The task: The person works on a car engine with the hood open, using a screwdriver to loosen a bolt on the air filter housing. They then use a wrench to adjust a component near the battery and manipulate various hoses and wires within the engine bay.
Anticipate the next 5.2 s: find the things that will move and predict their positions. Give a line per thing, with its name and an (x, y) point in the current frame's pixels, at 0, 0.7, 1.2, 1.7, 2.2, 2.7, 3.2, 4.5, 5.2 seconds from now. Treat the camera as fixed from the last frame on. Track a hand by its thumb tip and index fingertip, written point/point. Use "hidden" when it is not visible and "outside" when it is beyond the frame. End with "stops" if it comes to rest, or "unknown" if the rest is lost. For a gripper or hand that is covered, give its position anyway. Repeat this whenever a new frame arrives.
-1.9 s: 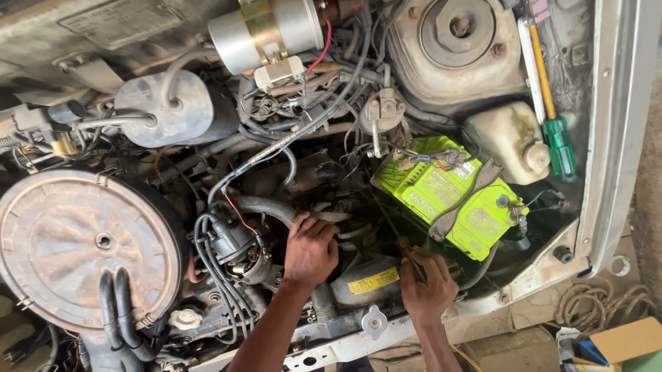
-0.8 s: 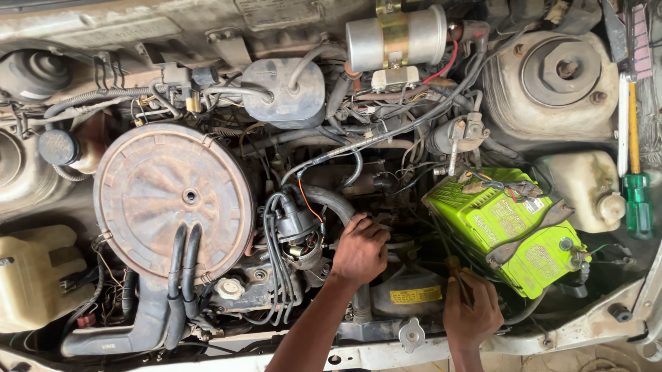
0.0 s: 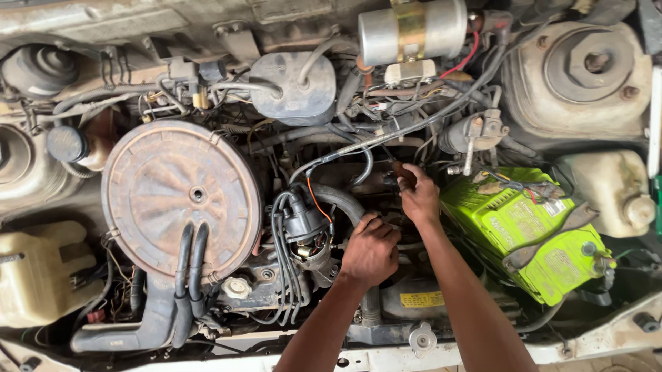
right hand: (401, 178)/(406, 166) (402, 176)/(406, 163) (402, 174)/(406, 162) (402, 174)/(406, 161) (402, 173)/(406, 160) (400, 181)/(402, 164) (400, 174)/(400, 164) (397, 156)/(404, 153) (404, 165)/(408, 166)

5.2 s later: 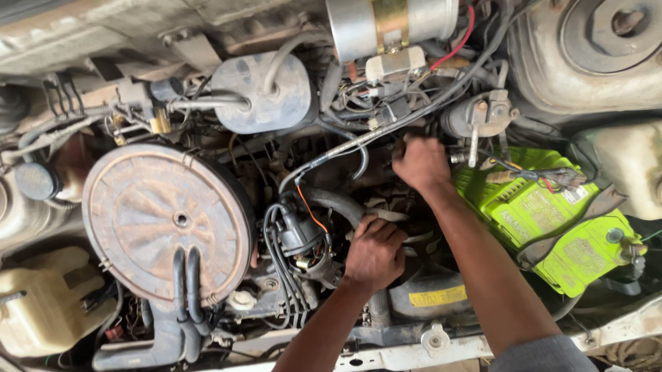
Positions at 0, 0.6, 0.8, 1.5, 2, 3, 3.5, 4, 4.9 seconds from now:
amber-handled screwdriver: (400, 146) (400, 135) (399, 137) (397, 141) (391, 139) (399, 138) (390, 144) (397, 135) (434, 194)
right hand: (404, 151)/(408, 151) (399, 136)/(401, 136) (406, 157)/(408, 157) (401, 136)/(399, 138) (395, 142)/(398, 140) (403, 137)/(407, 140) (396, 146)/(400, 135) (403, 132)/(405, 135) (403, 157)/(393, 148)

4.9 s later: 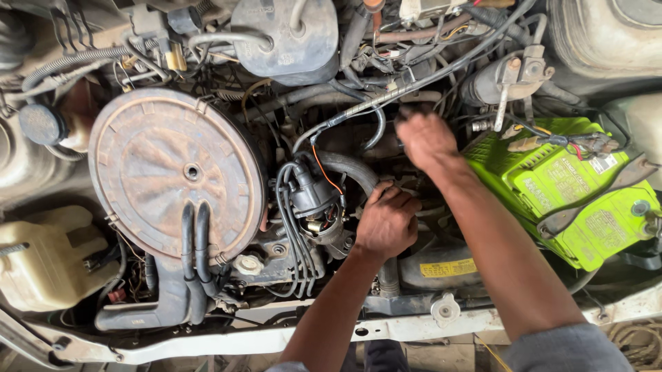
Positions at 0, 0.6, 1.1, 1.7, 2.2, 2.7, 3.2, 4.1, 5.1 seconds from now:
amber-handled screwdriver: (451, 171) (484, 221) (482, 229) (478, 221) (476, 222) (475, 220) (477, 220) (480, 220) (383, 212)
left hand: (409, 216)/(415, 208) (414, 215)/(418, 206) (413, 252)/(423, 238) (338, 232)/(298, 204) (338, 212)/(303, 186) (330, 212)/(305, 189) (338, 240)/(329, 227) (366, 259)/(349, 242) (394, 273)/(382, 263)
right hand: (419, 135)/(409, 125) (476, 244)/(502, 218) (470, 246)/(485, 253) (464, 239)/(480, 247) (463, 239)/(480, 249) (464, 238)/(479, 246) (464, 239)/(480, 245) (472, 237)/(488, 231) (390, 223)/(401, 205)

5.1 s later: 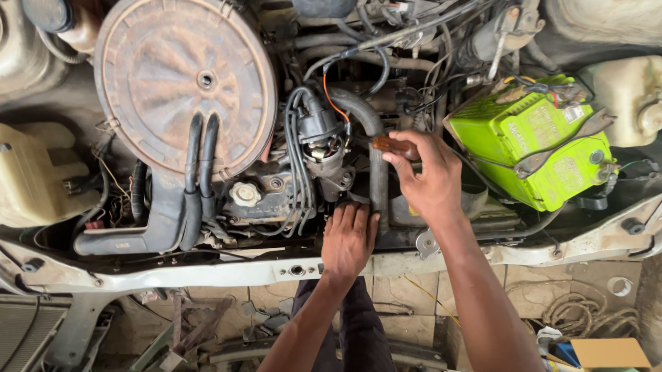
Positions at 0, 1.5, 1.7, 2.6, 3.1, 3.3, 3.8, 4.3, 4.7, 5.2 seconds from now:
amber-handled screwdriver: (381, 143) (350, 144) (349, 145) (329, 135) (331, 132) (335, 138) (346, 154) (430, 236) (429, 217) (425, 220)
left hand: (377, 217)/(366, 208) (378, 216)/(365, 208) (377, 216)/(365, 208) (377, 215)/(365, 206) (376, 216)/(365, 206) (377, 215)/(364, 207) (375, 215)/(363, 205) (386, 227)/(378, 213) (381, 229)/(383, 216) (386, 229)/(380, 213)
right hand: (385, 154)/(400, 136) (378, 148)/(394, 132) (377, 149)/(394, 132) (353, 138)/(367, 120) (358, 139)/(366, 124) (378, 142)/(358, 142) (391, 165)/(390, 152) (469, 251)/(484, 234) (469, 218)/(476, 207) (473, 209)/(480, 204)

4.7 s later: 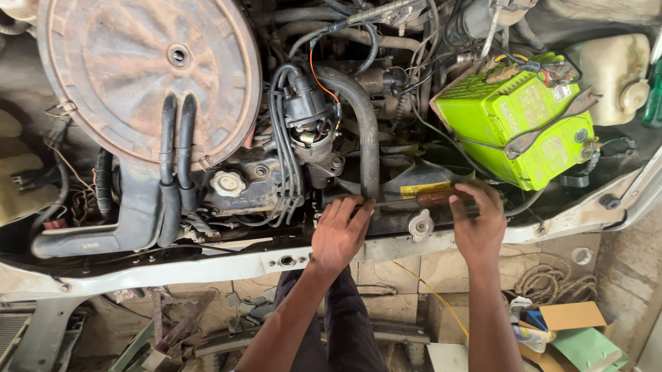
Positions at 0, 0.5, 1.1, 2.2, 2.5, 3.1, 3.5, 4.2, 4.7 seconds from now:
amber-handled screwdriver: (422, 199) (418, 202) (391, 206) stops
black distributor cap with plug leads: (304, 106) (304, 106) (304, 106) (307, 96) (307, 97) (314, 93) (312, 93) (317, 107) (317, 110)
left hand: (369, 214)/(372, 201) (375, 214)/(368, 198) (375, 214)/(365, 195) (367, 212)/(356, 192) (366, 214)/(356, 193) (365, 211)/(356, 196) (365, 210)/(356, 197) (367, 207)/(357, 195) (330, 191)/(311, 172)
right hand: (456, 198)/(462, 187) (460, 190)/(467, 185) (431, 176)/(435, 170) (293, 118)/(316, 80) (292, 119)/(320, 76) (302, 118)/(326, 66) (299, 110)/(324, 70) (298, 131)/(330, 83) (298, 134)/(335, 85)

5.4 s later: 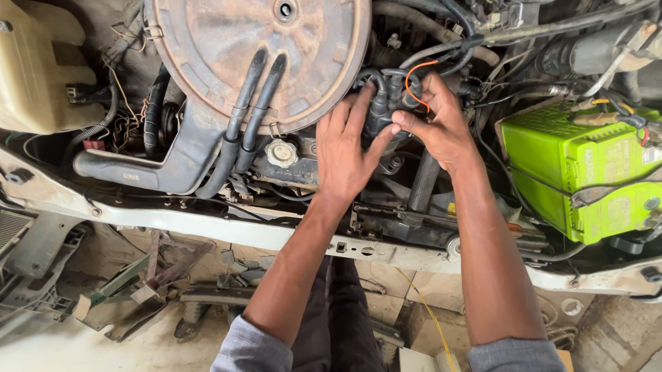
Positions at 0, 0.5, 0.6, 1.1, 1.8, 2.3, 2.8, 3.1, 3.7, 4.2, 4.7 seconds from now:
grey ignition cable with orange wire: (461, 43) (461, 43) (461, 43) (461, 43) (461, 34) (443, 35) (451, 30) (454, 29) (443, 32) (433, 34) (430, 46)
right hand: (392, 117)/(407, 95) (385, 114)/(408, 97) (386, 115)/(409, 97) (413, 149)/(451, 127) (404, 83)/(412, 68) (408, 77)/(419, 58) (419, 64)/(426, 52) (395, 97)/(399, 80) (388, 69)/(389, 58) (394, 67)/(394, 63) (397, 66)/(403, 62)

